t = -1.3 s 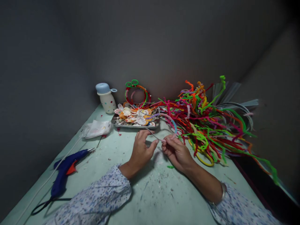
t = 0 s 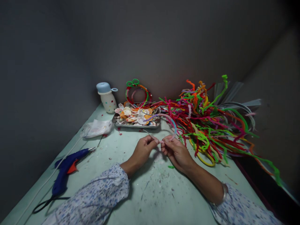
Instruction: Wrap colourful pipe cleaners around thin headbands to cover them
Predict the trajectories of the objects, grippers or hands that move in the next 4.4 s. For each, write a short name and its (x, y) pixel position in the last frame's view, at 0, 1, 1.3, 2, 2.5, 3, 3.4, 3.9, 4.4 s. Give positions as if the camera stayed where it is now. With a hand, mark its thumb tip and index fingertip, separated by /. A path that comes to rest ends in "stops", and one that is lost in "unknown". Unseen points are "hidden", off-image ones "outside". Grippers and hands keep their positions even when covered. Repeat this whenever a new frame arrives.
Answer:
left hand: (159, 141)/(159, 145) (159, 141)/(160, 146) (159, 142)/(161, 147) (156, 141)/(157, 135) (160, 143)/(159, 141) stops

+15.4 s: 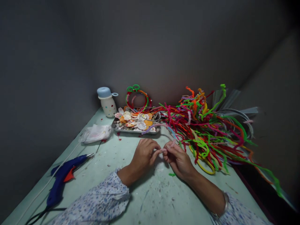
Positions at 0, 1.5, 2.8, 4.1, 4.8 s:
right hand: (168, 144)/(168, 149) (167, 144)/(165, 148) (167, 144)/(165, 148) (200, 130)/(199, 127) (181, 129)/(180, 131)

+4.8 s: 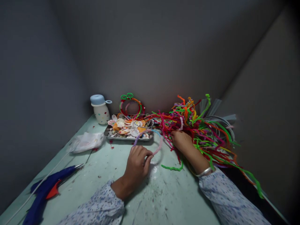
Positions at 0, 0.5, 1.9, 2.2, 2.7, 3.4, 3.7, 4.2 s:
thin headband wrapped in pastel pipe cleaners: (157, 132) (157, 132) (154, 129) (152, 127) stops
left hand: (151, 156)/(152, 156) (151, 156)/(152, 157) (147, 152)/(148, 147) (144, 150)/(145, 148) (145, 150)/(146, 147) (143, 146)/(142, 143) (144, 145)/(143, 141) (145, 147)/(149, 144)
right hand: (174, 135)/(172, 137) (174, 132)/(174, 132) (151, 147)/(148, 148) (152, 147)/(150, 143) (151, 155)/(147, 152) (155, 150)/(148, 147) (150, 148)/(146, 145) (150, 152)/(146, 150)

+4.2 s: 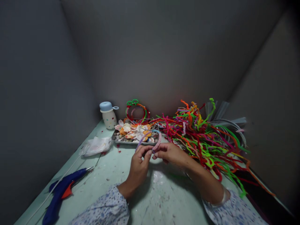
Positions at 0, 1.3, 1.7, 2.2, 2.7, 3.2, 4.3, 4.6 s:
long purple pipe cleaner: (154, 151) (182, 178) (181, 179) (181, 178) (180, 179) (178, 177) (179, 178) (183, 176)
left hand: (151, 151)/(155, 148) (150, 149)/(152, 149) (150, 148)/(152, 147) (150, 148)/(151, 147) (148, 147)/(151, 147) (147, 146)/(150, 146) (151, 148)/(153, 148) (152, 148)/(154, 149)
right hand: (156, 156)/(152, 154) (161, 156)/(155, 155) (158, 158)/(154, 156) (157, 153)/(155, 154) (158, 153)/(152, 154) (162, 155)/(160, 154) (157, 151)/(151, 147) (158, 151)/(152, 147)

